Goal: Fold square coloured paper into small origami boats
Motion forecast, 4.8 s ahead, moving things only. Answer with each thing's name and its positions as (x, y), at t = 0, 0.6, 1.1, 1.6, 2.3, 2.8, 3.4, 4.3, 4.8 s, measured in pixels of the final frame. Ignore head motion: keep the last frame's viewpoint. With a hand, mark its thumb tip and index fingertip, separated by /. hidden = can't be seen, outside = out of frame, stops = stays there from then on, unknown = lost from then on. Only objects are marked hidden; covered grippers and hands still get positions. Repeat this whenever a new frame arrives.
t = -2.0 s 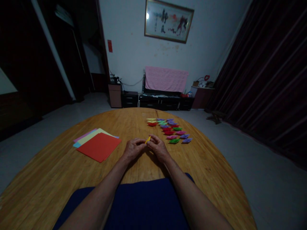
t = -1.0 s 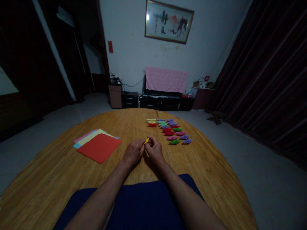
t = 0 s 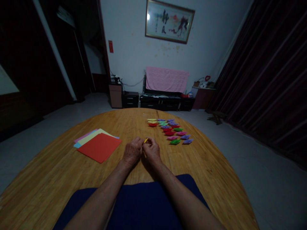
left hand: (142, 145)/(144, 144) (140, 142)/(141, 143) (141, 142)/(141, 145) (141, 143)/(141, 146) (142, 143)/(141, 142) (137, 143)/(140, 142) (138, 146)/(141, 146) (138, 147)/(141, 144) (136, 146)/(137, 147)
right hand: (145, 145)/(145, 138) (144, 143)/(147, 137) (145, 143)/(147, 138) (145, 144)/(146, 138) (149, 140)/(149, 139) (150, 143)/(150, 142) (152, 146)/(149, 145) (152, 146)/(149, 145) (154, 145)/(152, 146)

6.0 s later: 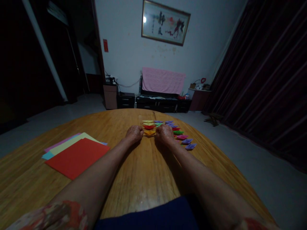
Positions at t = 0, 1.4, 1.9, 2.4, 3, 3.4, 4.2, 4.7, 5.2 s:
left hand: (142, 132)/(143, 133) (143, 130)/(144, 131) (143, 130)/(145, 129) (135, 135)/(136, 138) (119, 143)/(116, 146) (109, 140)/(109, 143) (95, 148)/(83, 146) (96, 148)/(89, 145) (96, 148)/(96, 145)
right hand: (158, 131)/(157, 133) (159, 128)/(158, 129) (158, 128)/(157, 128) (154, 133)/(152, 132) (144, 152)/(140, 150) stops

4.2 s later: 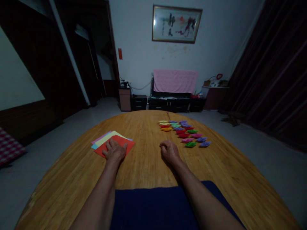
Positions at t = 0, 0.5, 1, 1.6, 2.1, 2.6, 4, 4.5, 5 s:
red square paper sheet: (115, 147) (115, 148) (115, 148) (148, 146) (149, 146) (151, 142) (152, 142) (151, 136) (154, 139)
left hand: (124, 143)/(115, 141) (125, 143)/(118, 140) (125, 143)/(124, 141) (154, 145)/(156, 138) (156, 146)/(154, 136) unknown
right hand: (164, 147)/(160, 146) (163, 147)/(159, 146) (163, 147)/(159, 146) (160, 137)/(156, 144) (158, 141)/(156, 144) (160, 139)/(158, 137) (162, 143)/(160, 145) (163, 137)/(165, 135) (161, 139)/(162, 133)

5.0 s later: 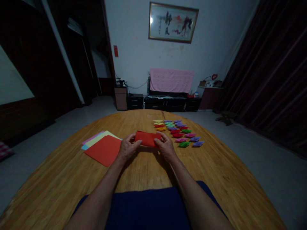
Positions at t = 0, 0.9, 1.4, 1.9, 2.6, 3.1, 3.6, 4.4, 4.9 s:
red square paper sheet: (147, 139) (146, 142) (146, 142) (146, 144) (147, 151) stops
left hand: (142, 141)/(140, 135) (140, 138)/(138, 140) (140, 138)/(138, 141) (140, 139)/(138, 142) (138, 146)/(139, 149) (138, 147)/(138, 148) (138, 146)/(137, 148) (138, 147)/(137, 148) (141, 147)/(142, 148)
right hand: (154, 139)/(156, 133) (156, 137)/(156, 142) (157, 136)/(157, 142) (157, 136)/(158, 143) (156, 145)/(157, 149) (156, 146)/(157, 149) (155, 146)/(157, 149) (155, 147)/(157, 149) (154, 147)/(152, 147)

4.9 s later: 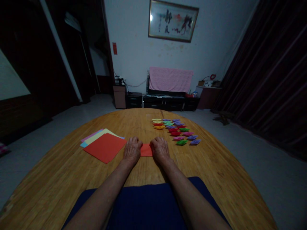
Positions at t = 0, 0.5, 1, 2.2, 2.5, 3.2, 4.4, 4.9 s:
red square paper sheet: (146, 149) (146, 150) (146, 150) (147, 150) (146, 150) (145, 150) (141, 149) (148, 140)
left hand: (140, 145)/(141, 146) (144, 149)/(142, 148) (144, 153)/(142, 147) (135, 155)/(142, 147) (134, 155)/(142, 147) (135, 155)/(142, 148) (129, 152)/(136, 139) (144, 141)/(144, 134)
right hand: (153, 144)/(151, 144) (150, 149)/(150, 146) (150, 153)/(149, 147) (155, 153)/(149, 149) (156, 153)/(149, 148) (145, 152)/(149, 147) (151, 149)/(148, 149) (152, 144)/(150, 142)

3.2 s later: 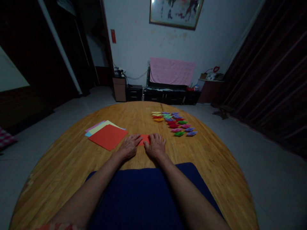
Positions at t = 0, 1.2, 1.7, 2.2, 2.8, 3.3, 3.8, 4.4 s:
red square paper sheet: (144, 140) (141, 139) (148, 131) (151, 132) (152, 133) (153, 131) (154, 129) (155, 127)
left hand: (136, 144)/(142, 138) (130, 142)/(137, 130) (144, 132)/(144, 125) (148, 132)/(149, 127) (149, 133)/(151, 129) (152, 134)/(153, 130) (151, 136)/(153, 132) (154, 130)/(152, 130)
right hand: (145, 141)/(148, 138) (150, 139)/(148, 139) (152, 134)/(150, 133) (156, 135)/(155, 129) (157, 136)/(153, 133) (157, 134)/(154, 131) (158, 134)/(155, 131) (163, 123)/(153, 128)

